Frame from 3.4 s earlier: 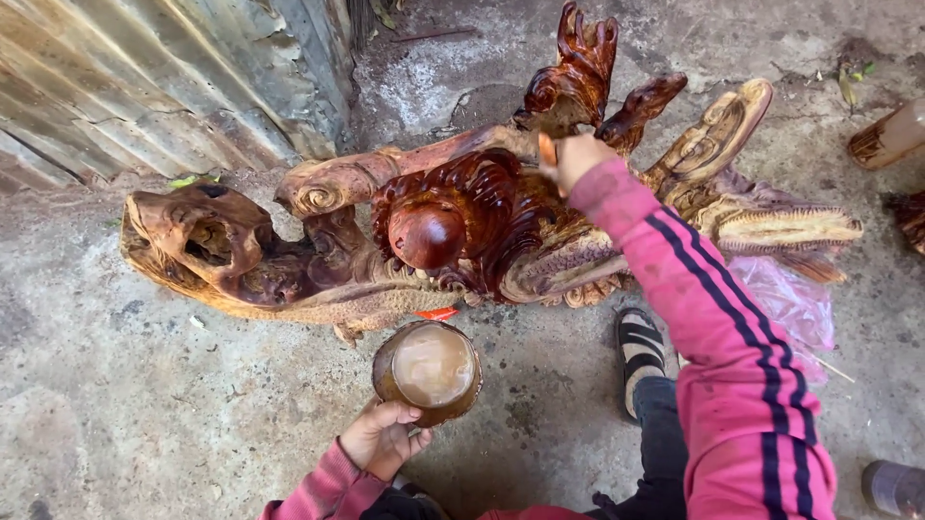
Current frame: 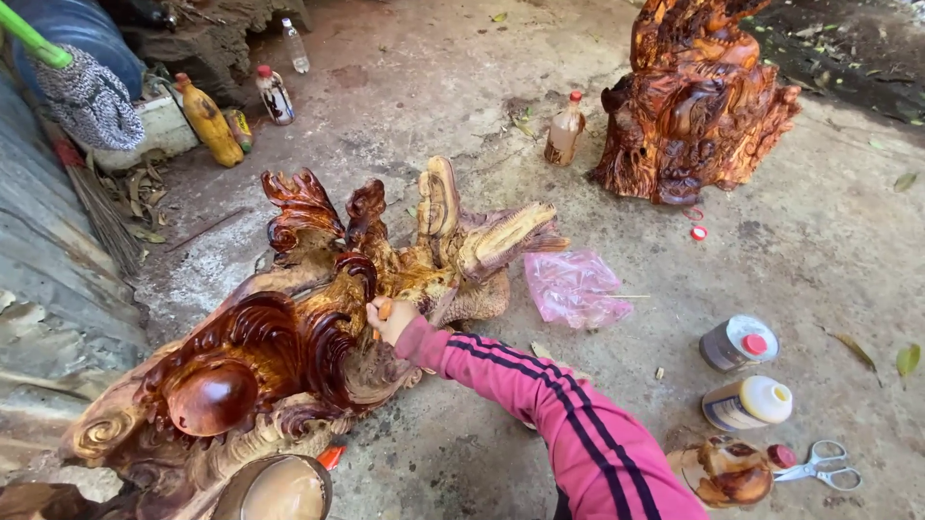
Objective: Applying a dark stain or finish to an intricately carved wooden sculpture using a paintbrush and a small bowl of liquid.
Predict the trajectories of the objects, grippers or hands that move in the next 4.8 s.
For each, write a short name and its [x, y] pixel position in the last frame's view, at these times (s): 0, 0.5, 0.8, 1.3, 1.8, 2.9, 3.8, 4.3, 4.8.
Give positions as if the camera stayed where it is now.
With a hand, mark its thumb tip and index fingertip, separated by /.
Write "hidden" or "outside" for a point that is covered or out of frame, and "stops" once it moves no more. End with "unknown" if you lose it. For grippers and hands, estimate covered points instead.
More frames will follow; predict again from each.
orange-handled paintbrush: [383, 312] [380, 371] [392, 355] [403, 337] [420, 307] [361, 440] [413, 372] [473, 295] [477, 299]
small brown bowl of finish: hidden hidden hidden outside outside [329, 511] outside outside outside
right hand: [369, 314]/[369, 302] [373, 369]/[378, 366] [386, 360]/[392, 357] [400, 339]/[403, 338] [409, 309]/[413, 312] [340, 452]/[354, 471] [410, 370]/[408, 374] [464, 287]/[462, 290] [470, 289]/[462, 297]

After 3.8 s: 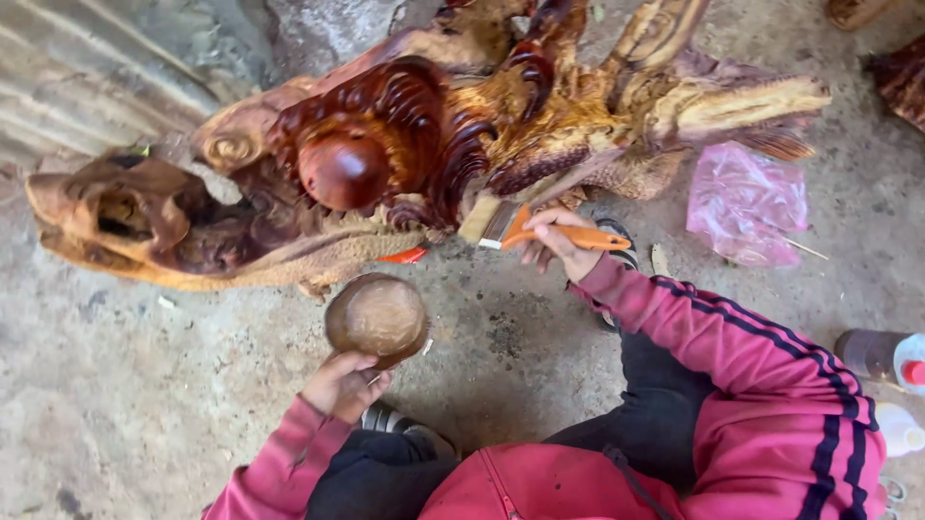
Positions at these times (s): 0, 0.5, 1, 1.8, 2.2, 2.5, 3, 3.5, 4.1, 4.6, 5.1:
orange-handled paintbrush: [538, 230] [632, 168] [634, 176] [566, 206] [607, 187] [510, 224] [493, 228] [483, 229] [525, 215] [563, 202] [561, 203]
small brown bowl of finish: [377, 321] [350, 319] [342, 317] [334, 317] [339, 325] [337, 313] [320, 316] [316, 321] [316, 317] [306, 315] [305, 302]
left hand: [372, 357]/[364, 360] [352, 358]/[352, 332] [343, 357]/[349, 329] [336, 358]/[337, 332] [341, 367]/[339, 334] [339, 360]/[346, 328] [325, 365]/[333, 331] [320, 367]/[321, 357] [317, 363]/[323, 332] [304, 361]/[320, 335] [306, 342]/[314, 314]
right hand: [537, 227]/[530, 228] [626, 153]/[623, 157] [635, 160]/[617, 164] [552, 225]/[549, 219] [594, 191]/[595, 183] [507, 215]/[511, 229] [485, 245]/[483, 239] [467, 235]/[463, 231] [519, 214]/[516, 212] [575, 203]/[566, 192] [569, 200]/[560, 186]

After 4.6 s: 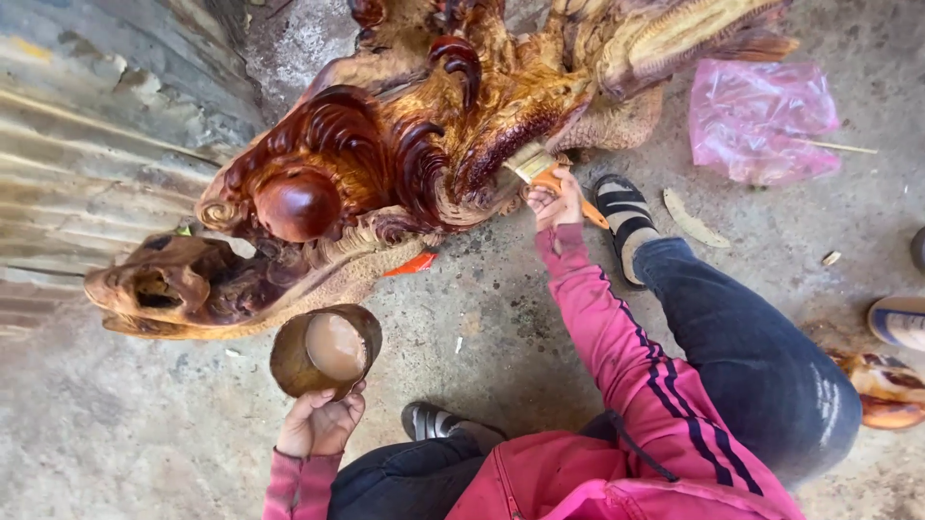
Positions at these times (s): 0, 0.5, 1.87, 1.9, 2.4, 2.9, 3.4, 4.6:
orange-handled paintbrush: [554, 182] [553, 182] [502, 226] [487, 243] [386, 362] [452, 282] [462, 226] [451, 225]
small brown bowl of finish: [327, 351] [320, 341] [382, 343] [385, 344] [401, 344] [397, 360] [374, 368] [378, 365]
left hand: [332, 394]/[346, 366] [326, 378]/[333, 349] [384, 381]/[380, 365] [388, 382]/[382, 365] [401, 383]/[380, 352] [397, 400]/[384, 380] [378, 407]/[373, 388] [381, 406]/[373, 385]
right hand: [566, 179]/[554, 171] [560, 178]/[548, 166] [493, 221]/[479, 226] [477, 236]/[463, 243] [366, 368]/[374, 376] [441, 268]/[439, 280] [454, 230]/[452, 236] [435, 225]/[442, 226]

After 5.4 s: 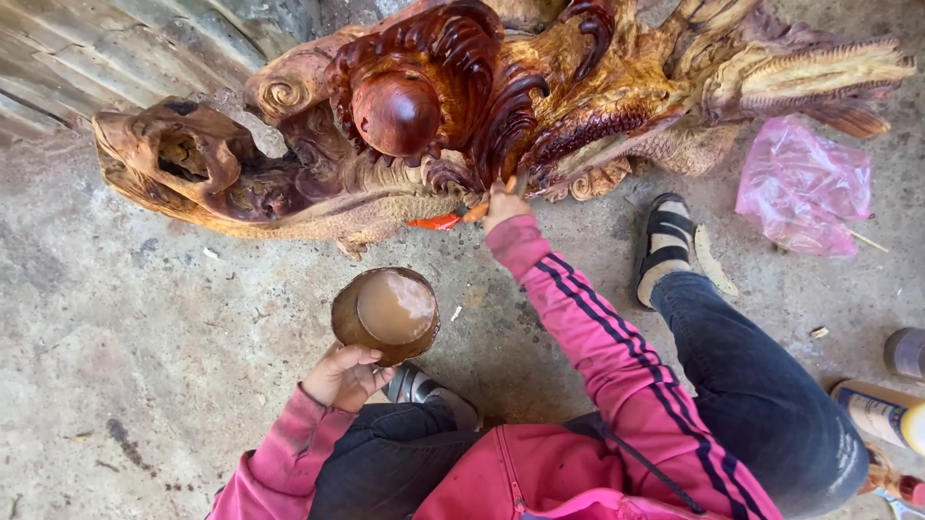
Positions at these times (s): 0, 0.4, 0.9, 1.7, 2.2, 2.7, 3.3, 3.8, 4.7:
orange-handled paintbrush: [494, 198] [523, 212] [524, 222] [513, 221] [512, 234] [577, 211] [568, 185] [593, 176] [580, 181]
small brown bowl of finish: [386, 315] [372, 310] [362, 303] [354, 303] [353, 303] [350, 295] stops
left hand: [376, 361]/[379, 330] [368, 356]/[374, 323] [359, 350]/[370, 313] [348, 350]/[360, 315] [350, 352]/[363, 321] [347, 346]/[357, 314] [348, 335]/[357, 313] [345, 337]/[343, 336] [348, 334]/[353, 305]
right hand: [483, 211]/[490, 205] [505, 217]/[512, 216] [507, 227]/[514, 236] [500, 223]/[509, 237] [507, 242]/[514, 247] [570, 210]/[556, 208] [556, 164]/[551, 170] [583, 155]/[578, 164] [569, 166]/[564, 173]

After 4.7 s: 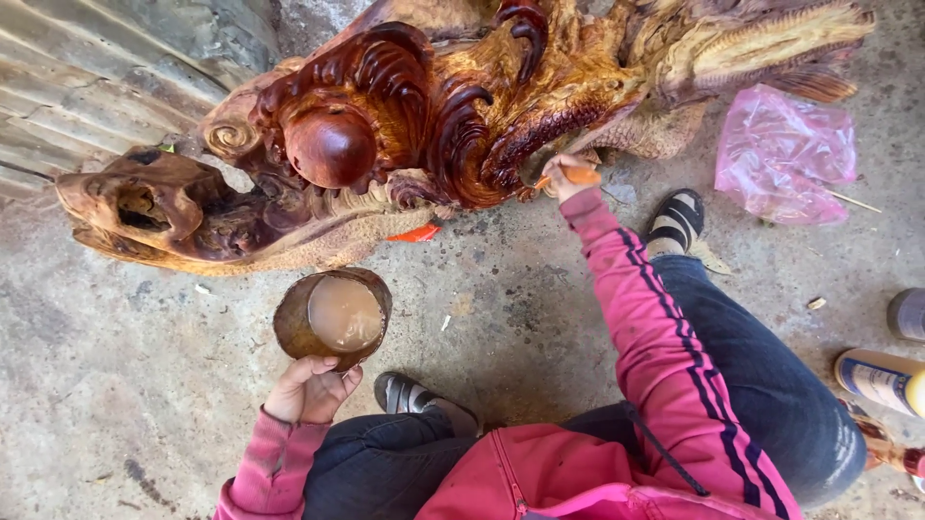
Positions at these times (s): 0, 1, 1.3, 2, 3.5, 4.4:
orange-handled paintbrush: [561, 178] [562, 168] [572, 172] [564, 170] [569, 204] [532, 228]
small brown bowl of finish: [332, 318] [330, 319] [330, 318] [338, 320] [336, 320] [376, 311]
left hand: [335, 362]/[339, 331] [331, 362]/[338, 332] [332, 362]/[333, 345] [339, 364]/[342, 339] [339, 365]/[342, 330] [375, 350]/[375, 324]
right hand: [547, 164]/[543, 172] [546, 160]/[542, 173] [563, 151]/[557, 162] [565, 146]/[569, 142] [558, 192]/[552, 207] [531, 210]/[512, 226]

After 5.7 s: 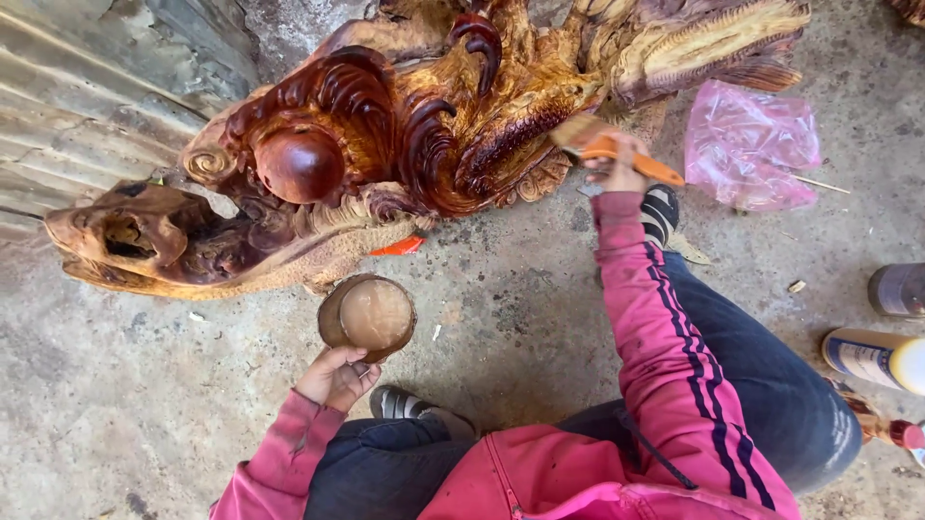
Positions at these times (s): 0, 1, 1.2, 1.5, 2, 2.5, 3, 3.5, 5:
orange-handled paintbrush: [613, 150] [550, 200] [575, 182] [551, 211] [561, 202] [559, 201] [528, 227] [524, 240] [548, 218]
small brown bowl of finish: [367, 318] [333, 311] [334, 318] [329, 317] [328, 318] [317, 320] [321, 327] [314, 326] [310, 328]
left hand: [364, 356]/[359, 339] [336, 349]/[343, 331] [334, 355]/[344, 340] [331, 354]/[343, 338] [331, 356]/[341, 336] [320, 358]/[331, 333] [318, 365]/[330, 338] [315, 368]/[326, 340] [310, 373]/[320, 341]
right hand: [628, 137]/[617, 132] [538, 197]/[532, 189] [569, 179]/[560, 171] [538, 205]/[533, 199] [550, 199]/[545, 192] [544, 198]/[540, 190] [519, 218]/[512, 217] [512, 225]/[507, 225] [560, 214]/[550, 205]

